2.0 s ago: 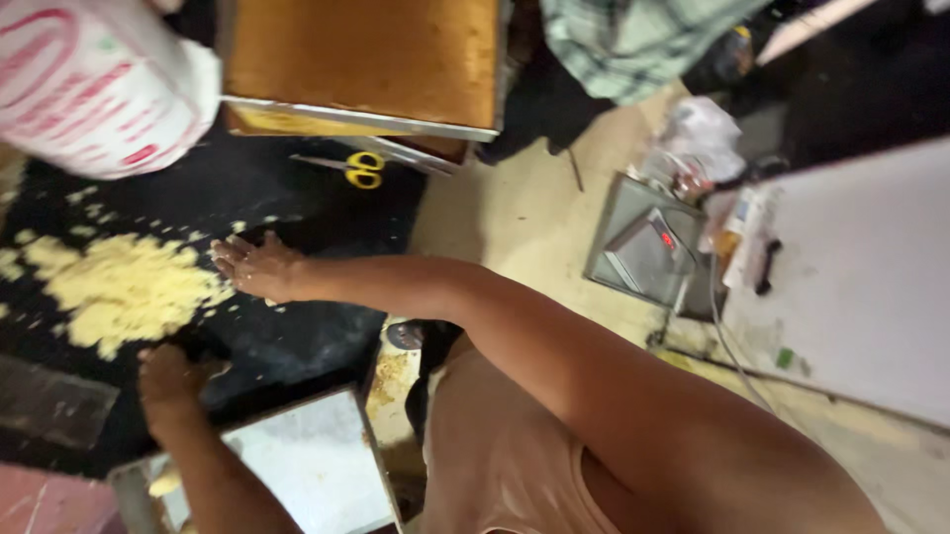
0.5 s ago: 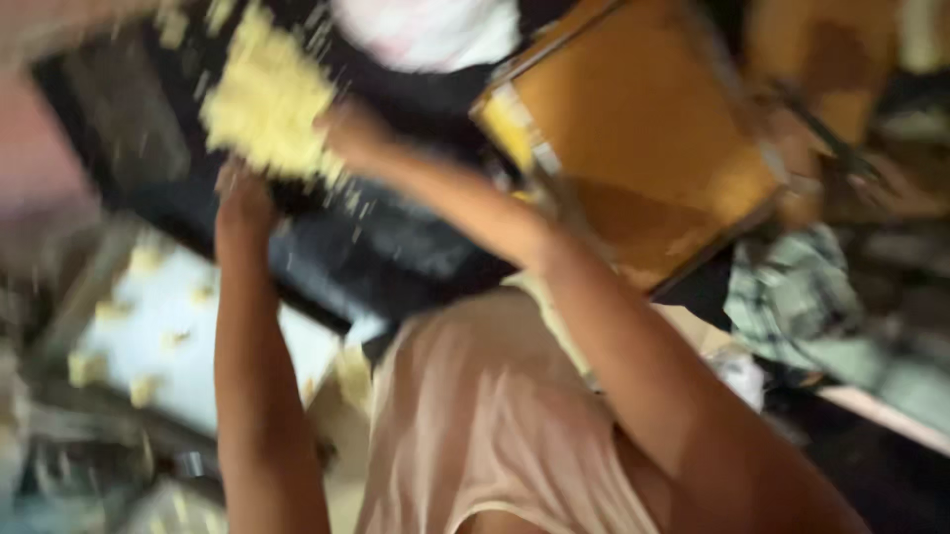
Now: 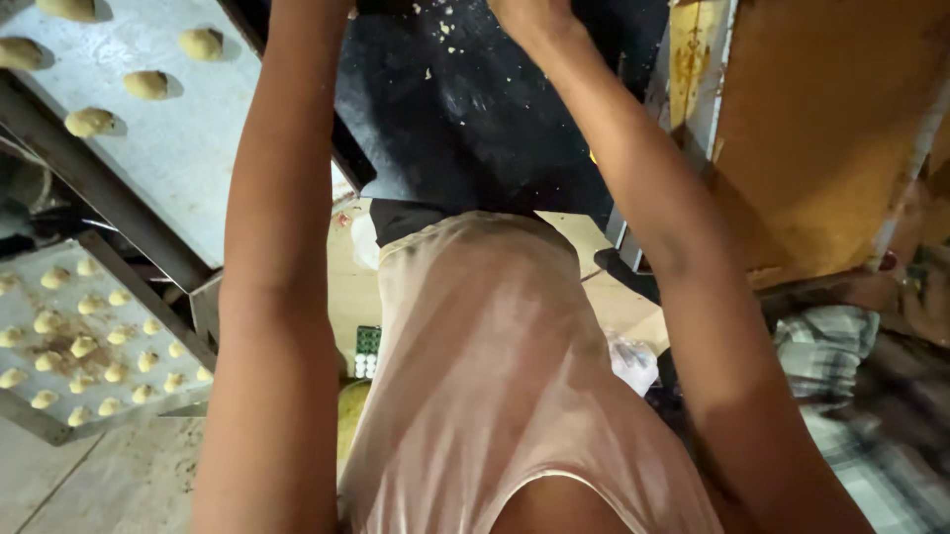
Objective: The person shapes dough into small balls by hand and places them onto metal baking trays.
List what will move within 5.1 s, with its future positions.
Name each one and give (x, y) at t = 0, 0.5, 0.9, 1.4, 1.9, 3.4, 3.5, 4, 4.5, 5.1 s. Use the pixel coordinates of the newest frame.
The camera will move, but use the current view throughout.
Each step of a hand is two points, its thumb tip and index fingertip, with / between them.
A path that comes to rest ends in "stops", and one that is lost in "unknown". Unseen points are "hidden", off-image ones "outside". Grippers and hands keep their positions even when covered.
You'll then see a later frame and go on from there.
small yellow dough ball: hidden hidden hidden outside hidden outside outside (443, 0) (467, 29) (476, 30)

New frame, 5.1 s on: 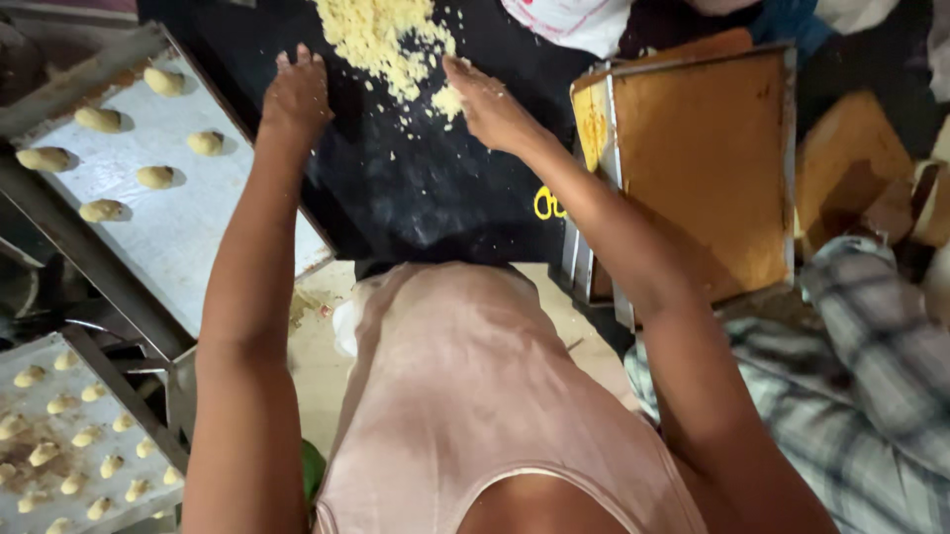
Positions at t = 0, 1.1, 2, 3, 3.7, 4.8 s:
small yellow dough ball: (447, 101) (426, 107) (432, 123) hidden (433, 107) (409, 108)
left hand: (330, 111)/(315, 51) (327, 96)/(317, 54) (328, 97)/(318, 59) (338, 97)/(329, 73) (330, 90)/(326, 77) (345, 113)/(325, 50)
right hand: (466, 102)/(440, 65) (441, 118)/(419, 86) (435, 120)/(408, 97) (440, 114)/(412, 88) (434, 124)/(426, 92) (427, 132)/(405, 105)

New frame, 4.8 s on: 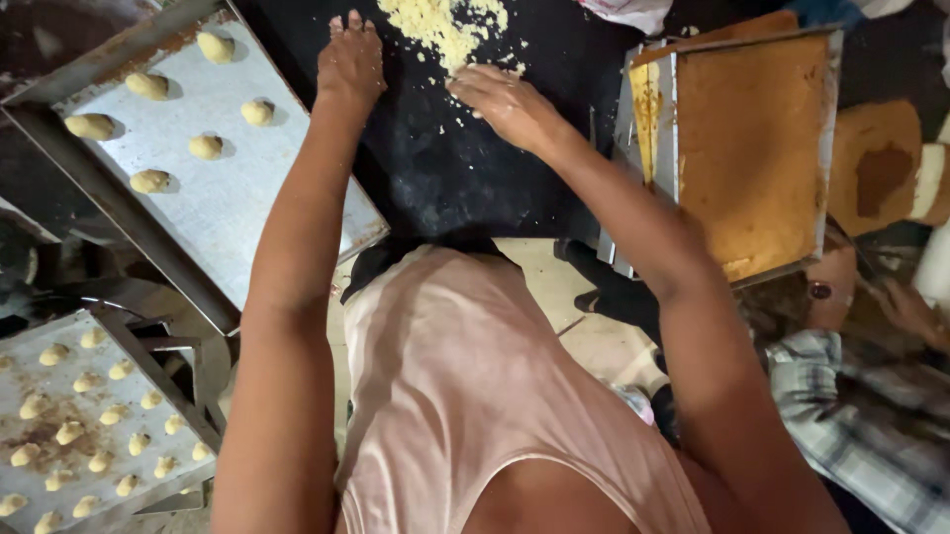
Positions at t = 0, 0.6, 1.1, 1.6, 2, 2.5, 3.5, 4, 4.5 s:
small yellow dough ball: (454, 83) (456, 93) (489, 109) (481, 104) (471, 80) (465, 89) (471, 99) (471, 103) (459, 98)
left hand: (383, 86)/(367, 19) (383, 86)/(367, 22) (390, 86)/(374, 20) (393, 87)/(374, 24) (392, 85)/(374, 21) (388, 87)/(370, 21) (389, 89)/(370, 26) (389, 88)/(368, 28) (388, 86)/(378, 54)
right hand: (471, 109)/(450, 80) (464, 94)/(450, 76) (503, 109)/(481, 90) (487, 111)/(471, 80) (490, 109)/(469, 83) (484, 116)/(464, 95) (473, 115)/(465, 84) (478, 116)/(459, 75) (466, 110)/(455, 80)

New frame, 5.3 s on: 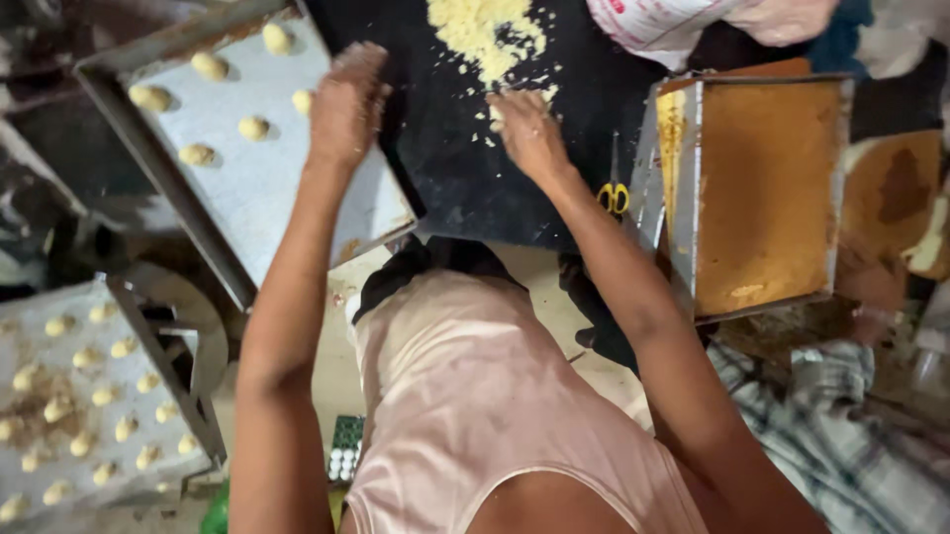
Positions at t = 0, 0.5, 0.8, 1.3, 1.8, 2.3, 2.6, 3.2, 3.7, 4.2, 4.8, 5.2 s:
small yellow dough ball: (497, 114) (394, 135) hidden hidden hidden (330, 159) stops
small yellow dough ball: hidden hidden hidden hidden hidden (476, 84) (513, 60) (526, 48) (537, 39) (537, 91) (527, 84) (531, 84)
left hand: (378, 94)/(376, 54) (308, 119)/(306, 106) (280, 122)/(269, 72) (320, 172)/(327, 142) (391, 121)/(389, 83) (410, 111)/(405, 64) (413, 109)/(410, 61) (410, 105)/(403, 63) (414, 101)/(406, 50) (422, 100)/(415, 44) stops
right hand: (507, 124)/(496, 98) (397, 151)/(392, 132) (315, 174)/(301, 152) (502, 92)/(554, 63) (485, 39)/(467, 3) (501, 80)/(482, 65) (526, 54)/(514, 23) (515, 75)/(506, 60) (539, 74)/(536, 60) (544, 87)/(542, 75) (529, 107)/(531, 87) (532, 115)/(530, 81)

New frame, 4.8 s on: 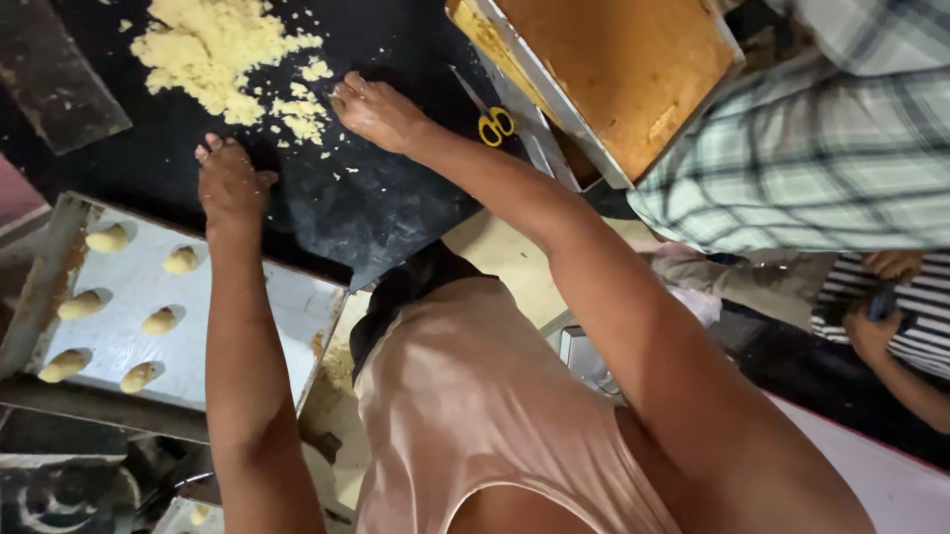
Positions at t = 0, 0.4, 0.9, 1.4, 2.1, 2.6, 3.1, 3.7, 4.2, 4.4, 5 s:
small yellow dough ball: (338, 96) (339, 95) (343, 77) (359, 107) hidden hidden (345, 141) (337, 146) (310, 128) (335, 149) (344, 147)
left hand: (276, 177)/(227, 141) (278, 176)/(231, 139) (287, 181)/(244, 147) (297, 187)/(254, 157) (299, 187)/(254, 155) (296, 182)/(255, 157) (284, 178)/(247, 155) (265, 169)/(250, 158) (287, 178)/(248, 152) (284, 175)/(239, 143) unknown
right hand: (357, 113)/(344, 96) (364, 118)/(335, 93) (368, 129)/(346, 91) (382, 125)/(359, 102) (370, 135)/(344, 126) (370, 142)/(344, 136) (362, 152)/(335, 146) (343, 142)/(329, 127) (331, 142)/(312, 138) (335, 152)/(324, 149) (351, 154)/(331, 128)

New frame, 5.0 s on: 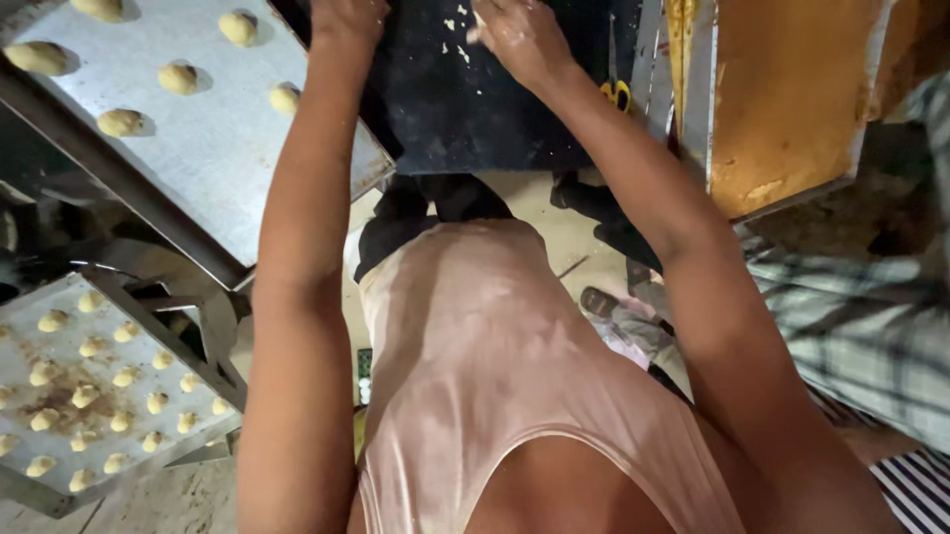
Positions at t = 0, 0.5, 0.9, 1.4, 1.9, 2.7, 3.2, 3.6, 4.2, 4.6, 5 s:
small yellow dough ball: (477, 30) (448, 21) (445, 31) (464, 38) (459, 55) (473, 29) (460, 49) (455, 47) (481, 41) (484, 35) (466, 45)
right hand: (478, 40)/(478, 0) (463, 42)/(453, 1) (454, 38)/(440, 11) (465, 57)/(457, 36) (469, 64)/(451, 49) (483, 47)/(460, 6) (460, 68)/(448, 33) (450, 62)/(436, 17) (492, 49)/(474, 18) (479, 57)/(471, 13) (471, 50)/(456, 28)

